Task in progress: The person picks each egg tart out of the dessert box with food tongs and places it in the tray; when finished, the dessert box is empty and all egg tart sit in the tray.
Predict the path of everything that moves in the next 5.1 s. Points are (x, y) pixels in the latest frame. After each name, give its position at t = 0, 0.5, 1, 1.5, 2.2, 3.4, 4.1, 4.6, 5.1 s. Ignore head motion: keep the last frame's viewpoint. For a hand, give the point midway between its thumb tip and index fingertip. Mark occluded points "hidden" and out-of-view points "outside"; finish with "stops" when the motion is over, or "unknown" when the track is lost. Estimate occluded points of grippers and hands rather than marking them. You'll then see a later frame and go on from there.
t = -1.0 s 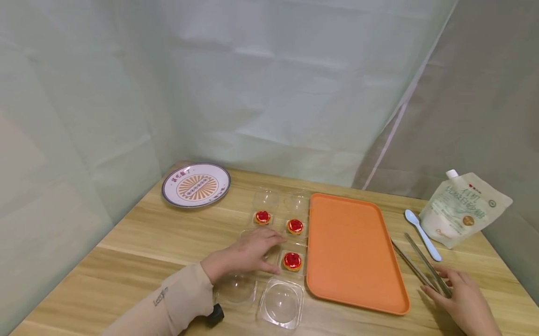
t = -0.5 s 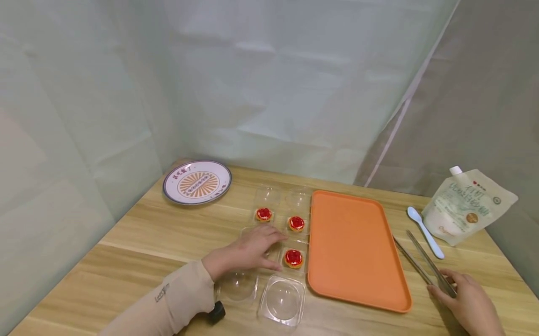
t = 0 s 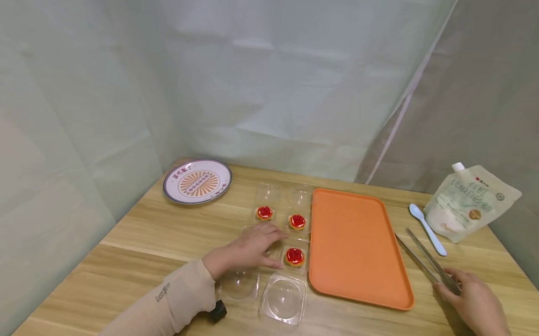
metal food tongs: (430, 262) (437, 258) (438, 256) (424, 251) (380, 255) (351, 260) (352, 259) (356, 259) (367, 256)
egg tart with red topping: (295, 257) (295, 257) (295, 257) (295, 257) (295, 257) (295, 257) (295, 255) (296, 252) (305, 247)
right hand: (433, 277) (444, 275) (442, 270) (428, 266) (383, 266) (342, 265) (340, 266) (343, 265) (353, 262)

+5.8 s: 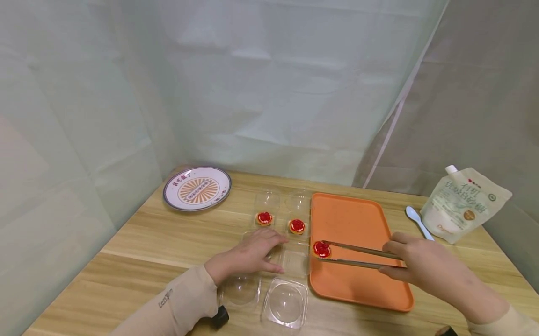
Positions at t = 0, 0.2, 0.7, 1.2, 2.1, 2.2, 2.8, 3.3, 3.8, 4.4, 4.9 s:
metal food tongs: (382, 259) (387, 262) (402, 269) (409, 275) (399, 267) (397, 265) (373, 253) (343, 247) (322, 243) (311, 239) (305, 238)
egg tart with red topping: (322, 249) (327, 250) (344, 255) (352, 263) stops
left hand: (277, 256) (277, 256) (277, 256) (276, 256) (277, 254) (276, 251) (253, 244) (243, 243) (242, 246) stops
right hand: (375, 267) (380, 271) (396, 276) (405, 284) (398, 276) (393, 273) (367, 259) (336, 253) (314, 249) (301, 244) (296, 245)

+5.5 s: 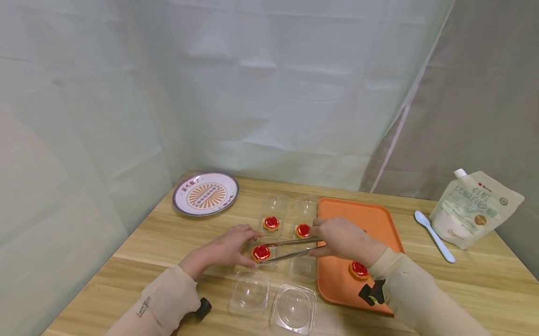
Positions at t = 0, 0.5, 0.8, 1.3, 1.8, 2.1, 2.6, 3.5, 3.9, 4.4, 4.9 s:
metal food tongs: (313, 245) (321, 243) (327, 241) (346, 242) (365, 246) (378, 252) (389, 266) (389, 276) (392, 275) (390, 260) (375, 240)
egg tart with red topping: (261, 253) (267, 247) (271, 244) (287, 241) (306, 241) (317, 244) (331, 255) (333, 266) stops
left hand: (251, 253) (251, 253) (251, 252) (250, 252) (250, 252) (250, 252) (251, 253) (252, 252) (254, 251) (258, 239) (272, 224)
right hand: (303, 250) (312, 249) (318, 248) (338, 249) (359, 253) (373, 260) (385, 273) (386, 285) (390, 283) (386, 267) (370, 246)

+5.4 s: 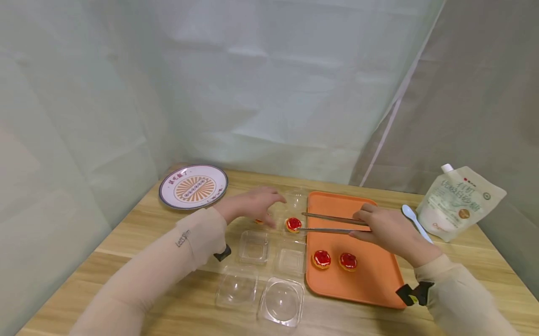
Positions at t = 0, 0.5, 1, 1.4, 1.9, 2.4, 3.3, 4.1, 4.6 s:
metal food tongs: (352, 227) (348, 226) (344, 225) (341, 225) (344, 227) (352, 228) (371, 230) (387, 236) (397, 243)
egg tart with red topping: (293, 225) (293, 225) (293, 225) (293, 225) (295, 225) (300, 221) (317, 220) (332, 227) (341, 233)
left hand: (272, 215) (281, 221) stops
right hand: (345, 231) (337, 231) (332, 230) (330, 231) (331, 232) (337, 233) (359, 234) (374, 242) (383, 250)

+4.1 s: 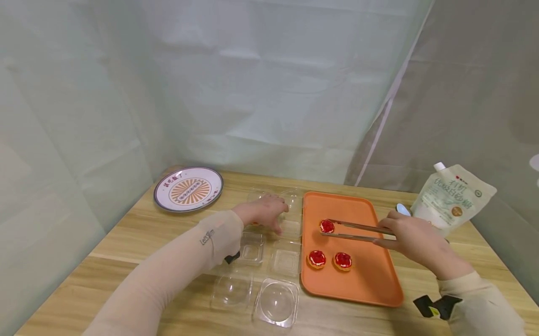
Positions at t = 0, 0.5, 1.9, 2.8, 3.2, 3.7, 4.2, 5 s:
metal food tongs: (381, 235) (390, 241) (390, 244) (358, 228) (340, 223) (322, 217) (310, 216) (299, 213)
egg tart with red topping: (327, 227) (335, 233) (336, 240) stops
left hand: (276, 224) (276, 224) (269, 215) (246, 209) (240, 211) (239, 215) stops
right hand: (368, 241) (377, 249) (381, 249) (352, 233) (332, 228) (314, 222) (301, 221) (289, 219)

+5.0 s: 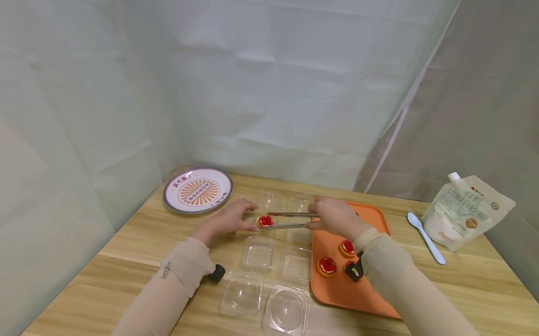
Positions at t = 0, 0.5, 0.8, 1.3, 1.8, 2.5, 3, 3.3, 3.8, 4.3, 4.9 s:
metal food tongs: (310, 219) (309, 219) (309, 219) (314, 219) (324, 223) (342, 226) (360, 237) (369, 246) (374, 258) stops
egg tart with red topping: (265, 222) (265, 222) (266, 221) (267, 217) (276, 215) (292, 216) (308, 223) (318, 229) (324, 242) stops
right hand: (299, 225) (298, 226) (298, 226) (302, 225) (313, 229) (333, 231) (353, 242) (362, 250) (368, 264) stops

